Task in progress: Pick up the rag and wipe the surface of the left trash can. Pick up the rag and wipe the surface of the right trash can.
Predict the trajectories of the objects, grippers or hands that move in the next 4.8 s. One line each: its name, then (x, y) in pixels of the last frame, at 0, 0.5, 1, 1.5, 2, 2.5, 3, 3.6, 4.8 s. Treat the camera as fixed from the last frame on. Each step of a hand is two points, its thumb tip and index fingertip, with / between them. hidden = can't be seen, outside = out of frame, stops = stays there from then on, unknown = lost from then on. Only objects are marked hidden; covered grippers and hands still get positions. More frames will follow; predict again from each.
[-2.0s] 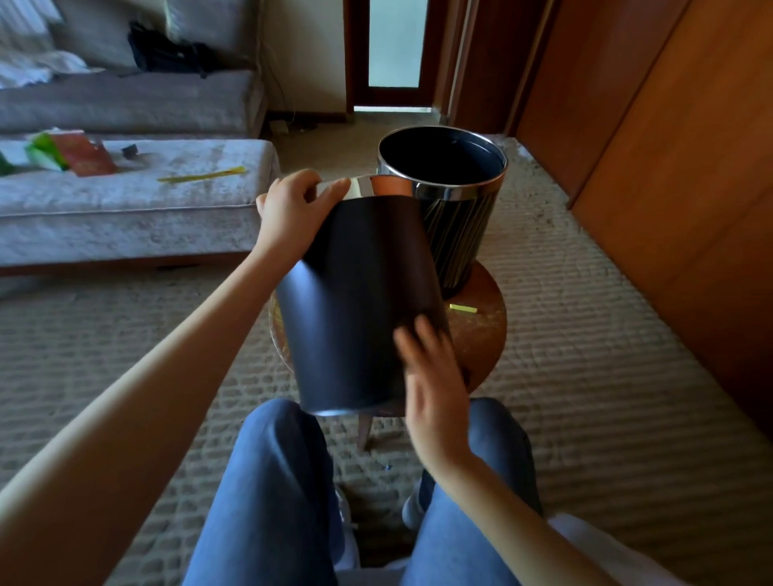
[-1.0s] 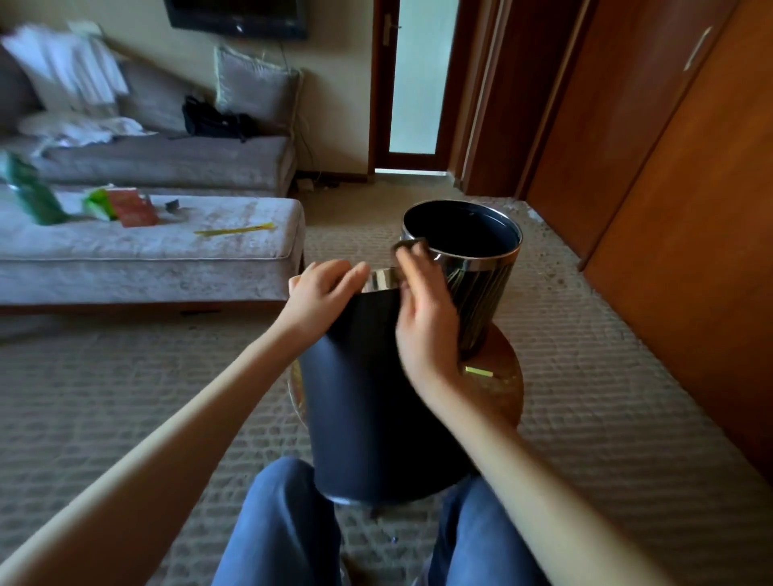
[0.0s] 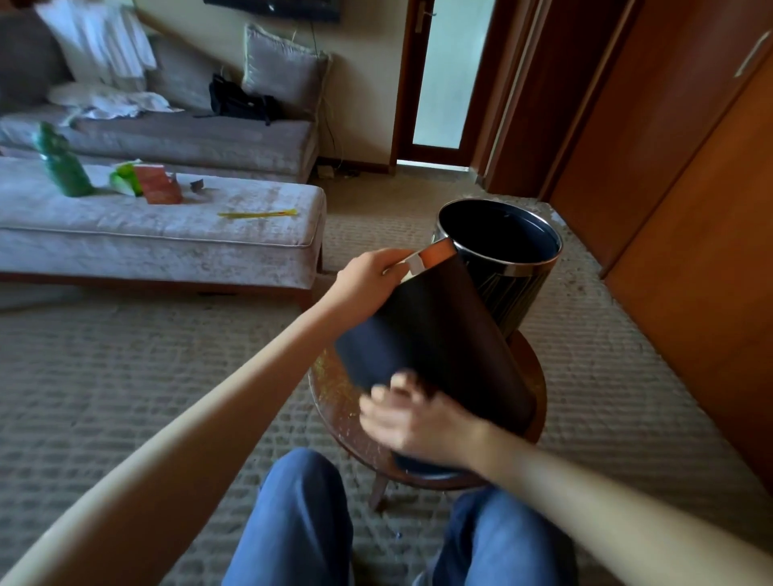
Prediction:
plain black trash can with chrome rim: (435, 353) (432, 346) (386, 310) (361, 275) (368, 278) (367, 286) (365, 279) stops
black trash can with yellow scribbles: (498, 268) (498, 268) (498, 268) (498, 268) (498, 268) (498, 268) (494, 278) (522, 281) (455, 420)
small brown rag: (405, 381) (425, 448) (410, 360) (379, 324) (433, 333) (488, 341) (541, 350) (601, 351) (562, 367)
left hand: (407, 262)/(414, 255) (404, 261)/(411, 262) (405, 234)/(389, 236) (386, 247)/(372, 249) (394, 265)/(380, 268) (395, 284)/(378, 287) (526, 290)/(515, 256) (544, 218)/(535, 224) (359, 364)/(367, 371)
right hand: (385, 404)/(373, 405) (425, 477)/(415, 475) (428, 369)/(406, 354) (398, 333)/(382, 331) (405, 338)/(392, 337) (487, 344)/(464, 333) (562, 365)/(549, 352) (618, 356)/(612, 340) (549, 347)/(551, 345)

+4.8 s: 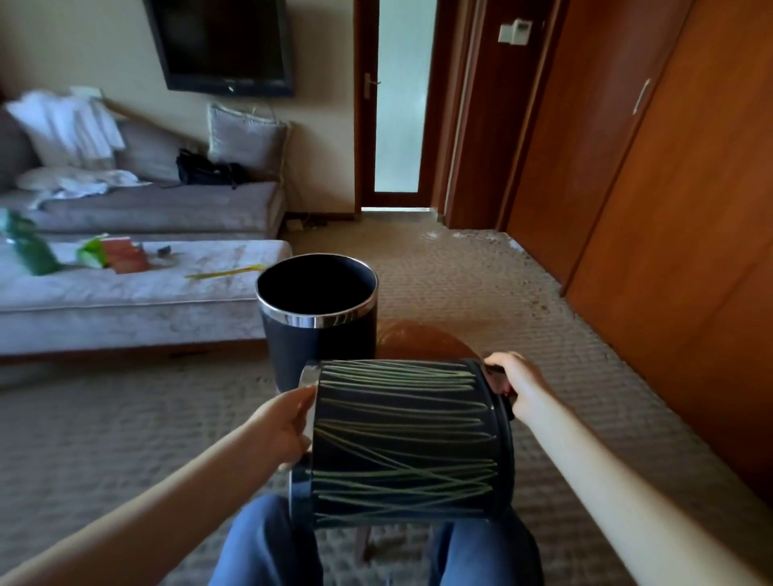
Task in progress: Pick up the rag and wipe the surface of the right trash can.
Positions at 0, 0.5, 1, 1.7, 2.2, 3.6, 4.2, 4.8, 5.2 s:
small brown rag: (496, 379) (482, 376) (467, 368) (448, 364) (442, 375) (417, 416) (388, 407) (359, 404) (385, 403)
left hand: (311, 399)/(315, 404) (307, 383)/(307, 396) (309, 374)/(316, 390) (306, 369)/(307, 360) (304, 375)/(311, 364) (299, 382)/(298, 365) stops
right hand: (484, 362)/(485, 360) (481, 354)/(467, 351) (482, 380)/(473, 363) (459, 371)/(439, 362) (458, 379)/(429, 369) (442, 419)/(404, 410) (409, 398)/(375, 393) (376, 391)/(347, 389) (376, 437)/(349, 437)

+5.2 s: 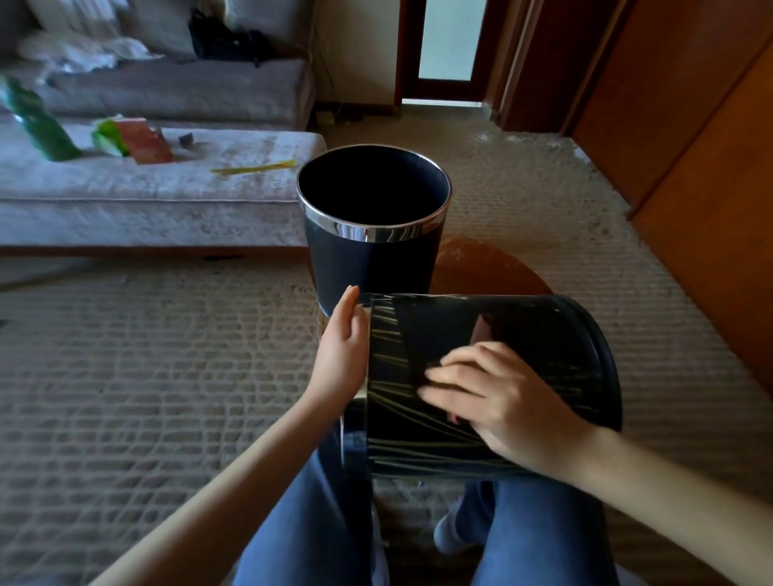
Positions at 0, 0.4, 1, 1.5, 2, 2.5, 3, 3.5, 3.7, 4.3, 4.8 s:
black trash can with yellow scribbles: (481, 385) (480, 389) (483, 390) (482, 394) (475, 388) (470, 391) (469, 384) (465, 383) (471, 387) stops
small brown rag: (471, 344) (393, 316) (378, 333) (396, 305) (577, 333) (551, 315) (554, 343) (551, 379) (512, 301) (495, 296) (474, 309)
left hand: (356, 308)/(352, 286) (353, 310)/(351, 285) (350, 315)/(349, 288) (348, 323)/(351, 292) (348, 314)/(352, 288) (348, 312)/(351, 288) (356, 297)/(351, 284) (351, 299)/(352, 282) (349, 304)/(350, 285) (355, 305)/(353, 287) (353, 311)/(355, 294)
right hand: (458, 384)/(422, 380) (428, 322)/(390, 318) (409, 339)/(377, 341) (430, 311)/(388, 301) (611, 351)/(582, 322) (582, 324)/(547, 304) (585, 347)/(551, 327) (566, 382)/(528, 364) (529, 307)/(498, 299) (515, 302)/(481, 297) (498, 309)/(461, 304)

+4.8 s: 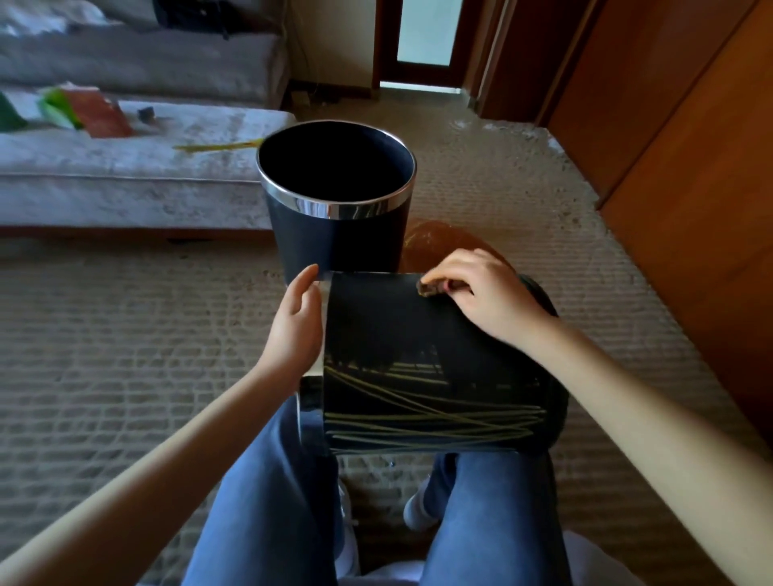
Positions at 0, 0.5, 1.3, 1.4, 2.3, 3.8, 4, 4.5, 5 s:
small brown rag: (435, 288) (414, 320) (385, 311) (435, 344) (338, 288) (548, 328) (547, 320) (498, 293) (476, 280)
left hand: (314, 289)/(318, 272) (314, 281)/(318, 266) (312, 286)/(316, 268) (315, 282)/(318, 266) (318, 283)/(316, 266) (318, 356)/(320, 386) (311, 346)/(316, 382) (306, 288)/(323, 312) (308, 282)/(307, 263)
right hand: (458, 287)/(423, 282) (442, 312)/(404, 309) (413, 324)/(379, 317) (409, 381)/(381, 383) (364, 284)/(333, 277) (542, 329)/(557, 320) (543, 322)/(558, 319) (503, 308)/(499, 285) (494, 281)/(478, 273)

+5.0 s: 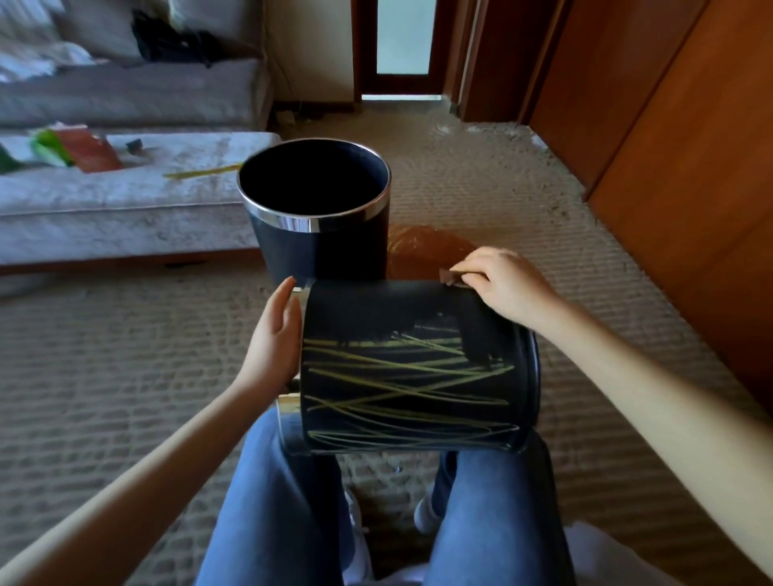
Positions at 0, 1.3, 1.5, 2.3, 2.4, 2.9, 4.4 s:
small brown rag: (455, 279) (404, 281) (420, 348) (356, 293) (359, 278) (331, 296) (516, 370)
right hand: (472, 278)/(457, 272) (421, 277)/(404, 275) (433, 348)/(409, 341) (380, 290)/(360, 290) (372, 272)/(355, 269) (352, 293)/(333, 295) (515, 383)/(490, 372)

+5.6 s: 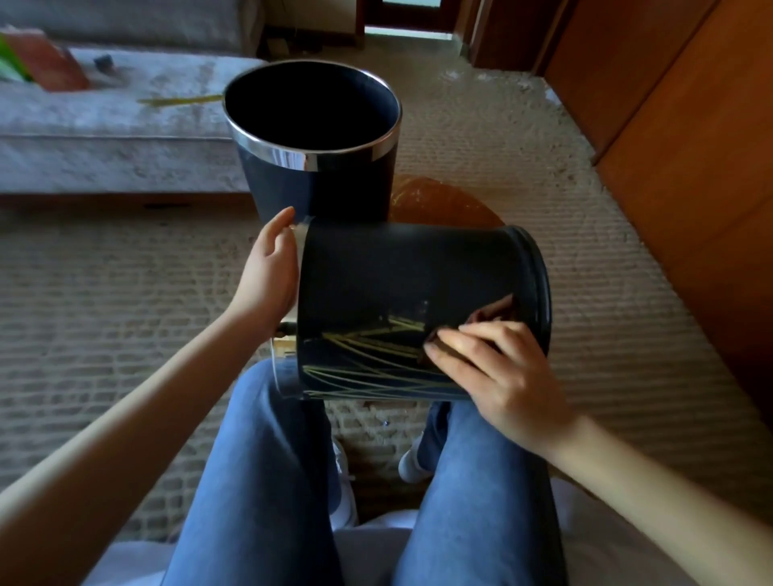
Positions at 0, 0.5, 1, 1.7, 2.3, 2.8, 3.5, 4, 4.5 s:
black trash can with yellow scribbles: (413, 312) (417, 316) (417, 319) (422, 318) (420, 318) (412, 318) (415, 334) (413, 315) (408, 310)
small brown rag: (471, 324) (404, 279) (373, 238) (379, 281) (345, 286) (525, 297) (544, 267) (497, 230) (508, 311)
left hand: (282, 231)/(289, 213) (287, 235)/(294, 215) (283, 241)/(289, 218) (285, 241)/(289, 217) (292, 237)/(295, 215) (289, 238)/(310, 252) (292, 277)/(291, 316) (287, 231)/(314, 266) (291, 224)/(307, 264)
right hand: (457, 333)/(437, 319) (433, 270)/(411, 257) (401, 232)/(379, 224) (345, 306)/(325, 303) (321, 313)/(309, 314) (545, 303)/(542, 274) (535, 275)/(538, 253) (505, 243)/(511, 211) (541, 325)/(518, 299)

